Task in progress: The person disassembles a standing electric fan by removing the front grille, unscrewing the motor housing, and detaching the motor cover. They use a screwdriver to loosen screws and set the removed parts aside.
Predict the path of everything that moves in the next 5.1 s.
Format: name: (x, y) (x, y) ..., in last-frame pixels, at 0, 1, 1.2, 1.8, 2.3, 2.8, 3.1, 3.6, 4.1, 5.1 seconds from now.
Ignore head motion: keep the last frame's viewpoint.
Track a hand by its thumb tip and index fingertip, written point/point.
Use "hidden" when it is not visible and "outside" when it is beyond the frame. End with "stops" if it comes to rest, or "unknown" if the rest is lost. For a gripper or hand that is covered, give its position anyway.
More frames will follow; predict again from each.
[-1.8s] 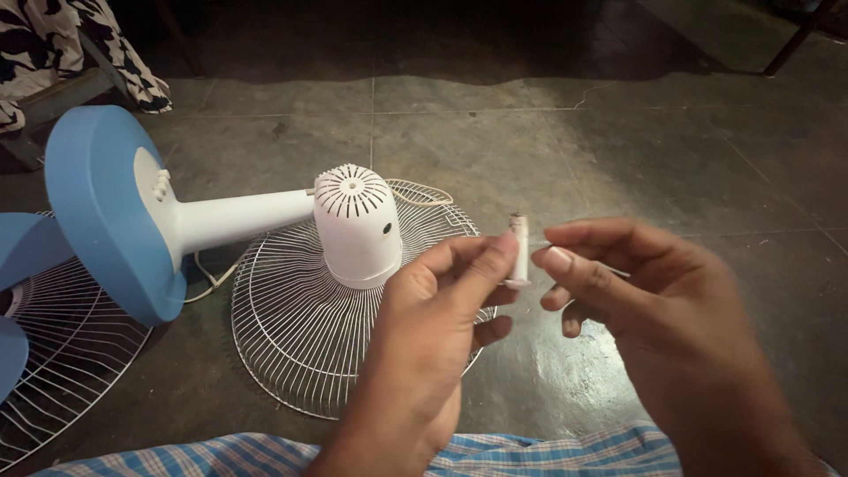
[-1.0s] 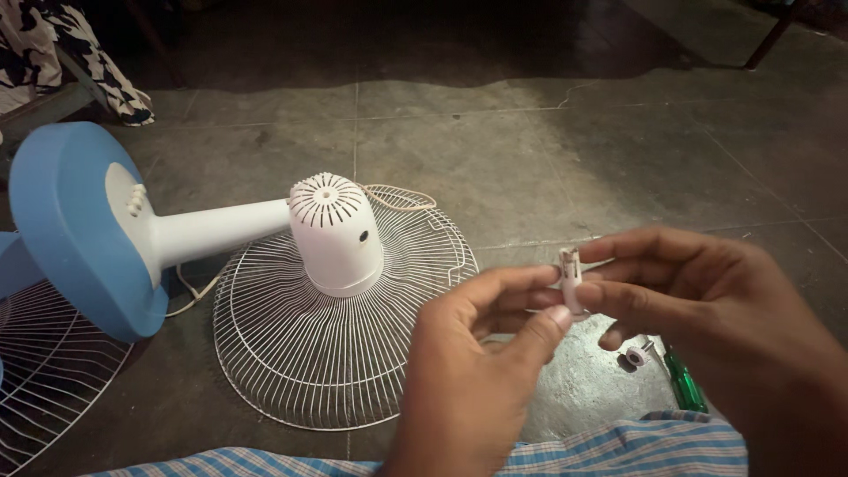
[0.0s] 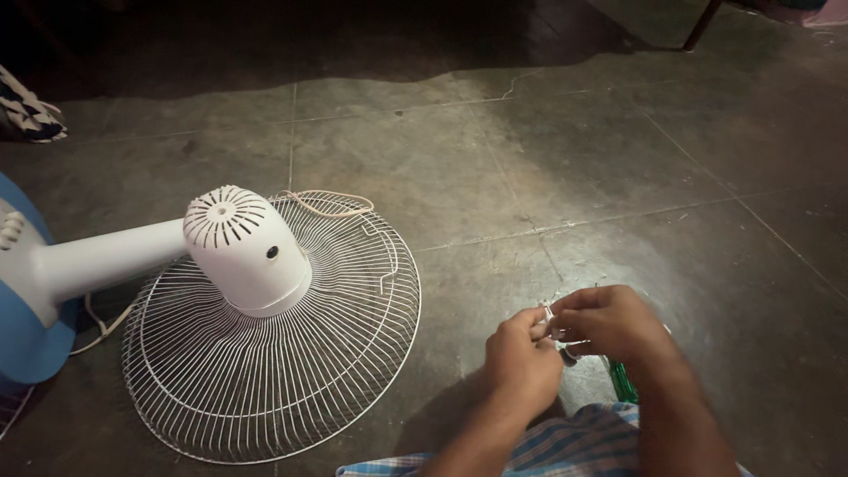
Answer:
fan with blue base and wire grille: (159, 242) (159, 242) (159, 242) (159, 242) (159, 242) (159, 242) (159, 242) (184, 230) (172, 237) (162, 284)
white vented motor cover: (245, 250) (245, 250) (245, 250) (245, 250) (245, 250) (245, 250) (245, 250) (245, 250) (258, 249) (264, 275)
left hand: (546, 339)/(547, 308) (541, 363)/(530, 331) (533, 362)/(521, 332) (321, 322)/(298, 302) (241, 338)/(162, 291) (271, 349)/(212, 314) (283, 354)/(217, 313) (194, 266)/(155, 208) (192, 272)/(192, 227) (177, 317)/(185, 269)
right hand: (556, 312)/(554, 315) (560, 324)/(568, 324) (553, 316)/(568, 328) (512, 294)/(531, 296) (328, 369)/(360, 294) (322, 382)/(359, 300) (321, 380)/(360, 298) (347, 378)/(367, 295) (352, 383)/(370, 297) (403, 365)/(385, 282)

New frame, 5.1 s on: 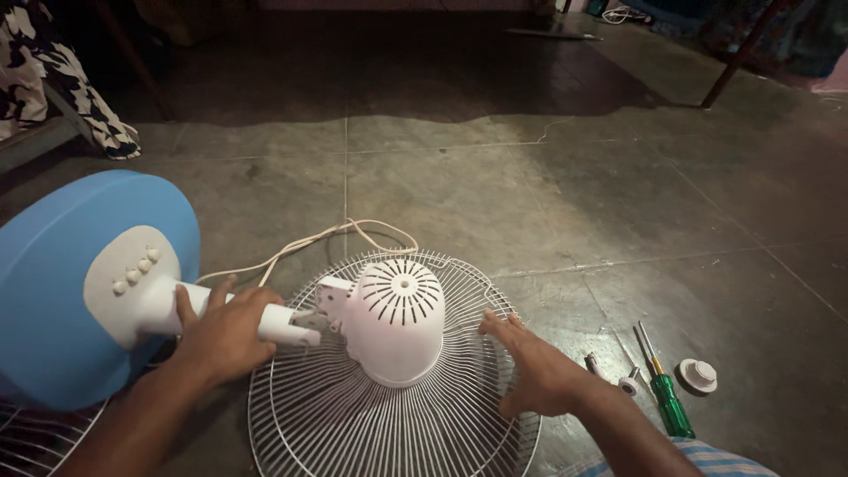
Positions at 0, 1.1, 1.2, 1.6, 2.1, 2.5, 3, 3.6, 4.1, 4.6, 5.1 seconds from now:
fan with blue base and wire grille: (285, 325) (268, 339) stops
white vented motor cover: (396, 322) (380, 305) (380, 302) (384, 302) (383, 291) (389, 287) (416, 311) (512, 374) (550, 377) (557, 364) (540, 368)
left hand: (272, 354)/(277, 304) (391, 371)/(355, 261) (391, 369)/(353, 261) (390, 372)/(359, 258) (395, 358)/(359, 240) (399, 360)/(354, 233) (421, 383)/(371, 240) (503, 438)/(454, 291) (511, 435)/(509, 327) (542, 459)/(457, 305) (511, 404)/(454, 332)
right hand: (509, 414)/(479, 326) (386, 370)/(403, 259) (388, 377)/(401, 265) (394, 374)/(404, 282) (402, 365)/(409, 264) (408, 365)/(412, 260) (429, 397)/(433, 257) (588, 328)/(520, 328) (592, 324)/(515, 345) (587, 373)/(543, 324) (563, 421)/(542, 302)

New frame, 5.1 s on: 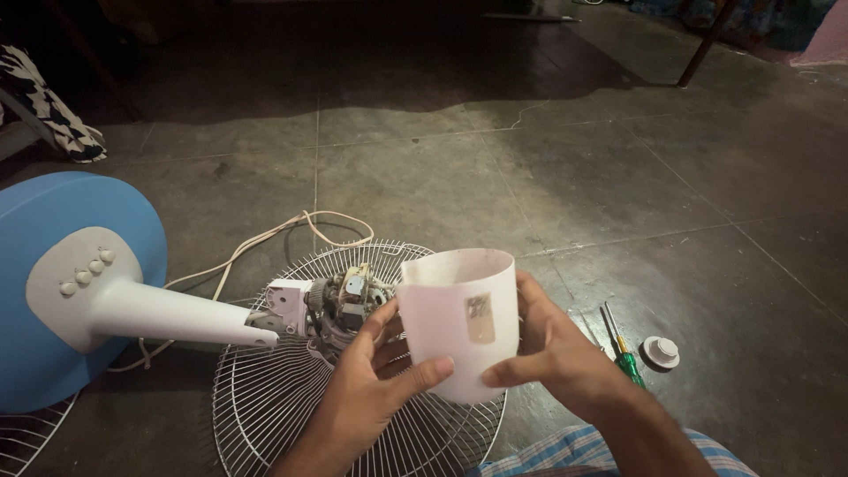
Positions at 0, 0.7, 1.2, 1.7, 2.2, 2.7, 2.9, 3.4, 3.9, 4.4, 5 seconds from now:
white vented motor cover: (460, 325) (466, 331) (482, 316) (531, 283) (552, 312) (605, 334) (679, 332) (784, 331) (773, 368) (778, 363) (778, 363)
left hand: (445, 364)/(404, 304) (464, 401)/(409, 295) (481, 391)/(419, 286) (549, 355)/(474, 264) (564, 302)/(508, 293) (596, 278)/(555, 320) (656, 270)/(634, 318) (756, 323)/(750, 327) (773, 390)/(751, 364) (544, 395)/(546, 373) (251, 316)/(203, 336)
right hand: (492, 377)/(485, 271) (520, 364)/(488, 280) (563, 321)/(505, 274) (660, 293)/(578, 242) (726, 293)/(630, 239) (730, 359)/(686, 293) (788, 360)/(755, 308) outside outside (685, 322)/(694, 323) (586, 354)/(598, 340)

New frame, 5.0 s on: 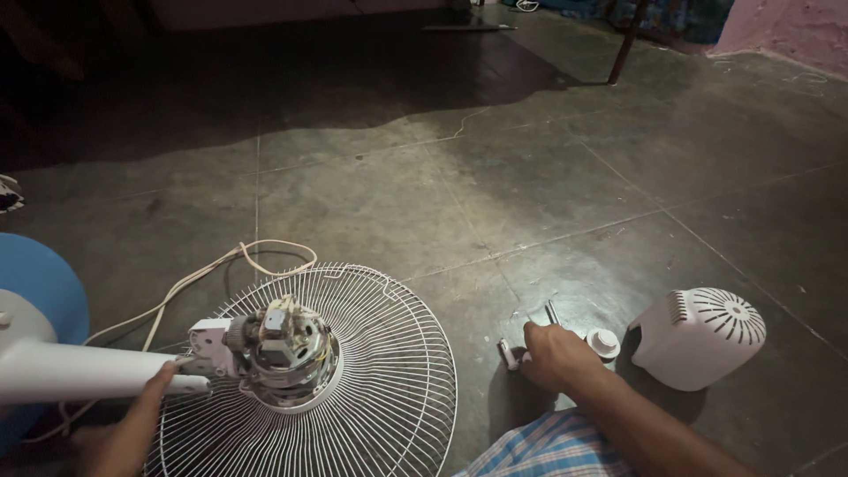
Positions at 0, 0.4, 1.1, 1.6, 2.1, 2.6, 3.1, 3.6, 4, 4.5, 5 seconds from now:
fan with blue base and wire grille: (163, 374) (163, 374) (160, 372) (167, 363) (167, 366) (169, 362) (172, 355) (169, 320) (187, 311) (179, 330) (175, 314)
green-handled screwdriver: (551, 313) (551, 313) (551, 313) (551, 313) (551, 313) (560, 366) (419, 360) (406, 366) (394, 369) (385, 392) (377, 439)
left hand: (172, 368)/(120, 395) (206, 361)/(142, 422) (208, 362)/(140, 395) (217, 360)/(97, 397) (214, 360)/(87, 393) (212, 358)/(84, 387) (166, 338)/(122, 360) (190, 301)/(129, 282) (205, 283)/(158, 283) outside/(183, 409) (218, 462)/(168, 373)
right hand: (526, 360)/(537, 345) (514, 353)/(538, 339) (529, 333)/(549, 322) (530, 334)/(526, 325) (602, 306)/(609, 294) (551, 341)/(562, 334) (391, 371)/(417, 327) (370, 381)/(405, 318) (362, 372)/(407, 314) (342, 397)/(414, 346) (363, 442)/(391, 427)

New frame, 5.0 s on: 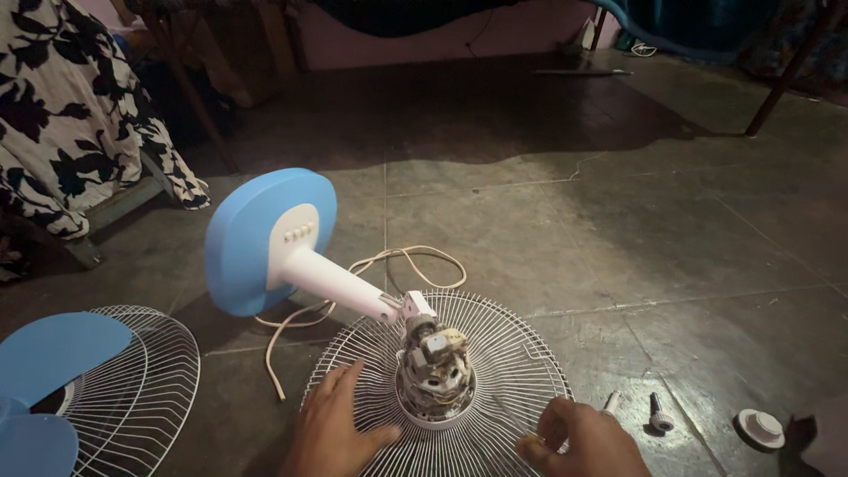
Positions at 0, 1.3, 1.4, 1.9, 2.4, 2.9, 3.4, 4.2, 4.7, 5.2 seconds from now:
green-handled screwdriver: (545, 447) (479, 429) (479, 426) (486, 447) (486, 438) (496, 440) (495, 439) (494, 433) (493, 431) (489, 428)
left hand: (399, 435)/(360, 351) (425, 372)/(412, 339) (426, 372)/(413, 339) (440, 373)/(424, 338) (438, 366)/(426, 332) (438, 365)/(425, 333) (441, 364)/(426, 332) (443, 362)/(426, 331) stops
right hand: (524, 448)/(547, 441) (494, 430)/(486, 426) (492, 428)/(485, 423) (499, 435)/(476, 433) (491, 426)/(474, 441) (474, 421)/(478, 390) (482, 451)/(481, 430) (490, 433)/(494, 399) (494, 424)/(487, 439) (504, 420)/(494, 436)

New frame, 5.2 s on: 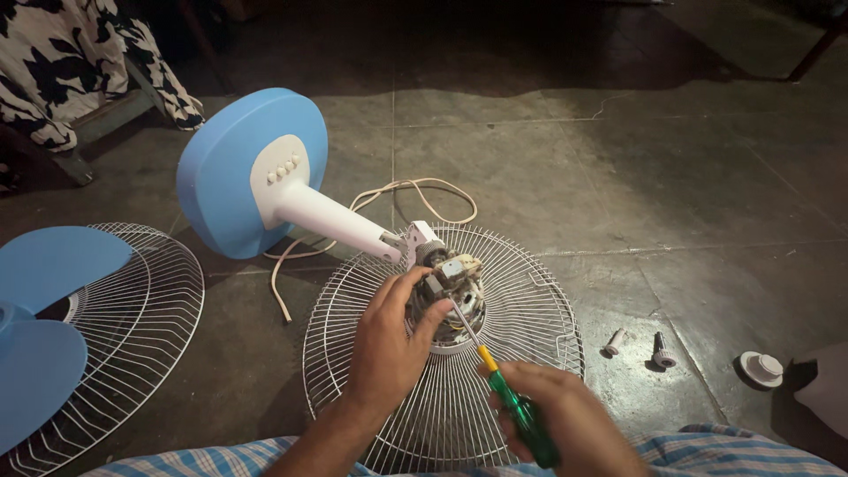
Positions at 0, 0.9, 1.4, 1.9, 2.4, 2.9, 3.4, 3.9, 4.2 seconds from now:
left hand: (450, 303)/(430, 272) (448, 296)/(426, 272) (446, 299)/(435, 261) (446, 299)/(436, 262) (447, 301)/(436, 266) (450, 298)/(438, 261) stops
right hand: (503, 364)/(491, 379) (487, 385)/(499, 343) (510, 352)/(471, 376) (478, 381)/(492, 360) (501, 367)/(486, 383) (501, 401)/(504, 358) (510, 362)/(491, 375) (487, 381)/(505, 360) (527, 362)/(495, 380)

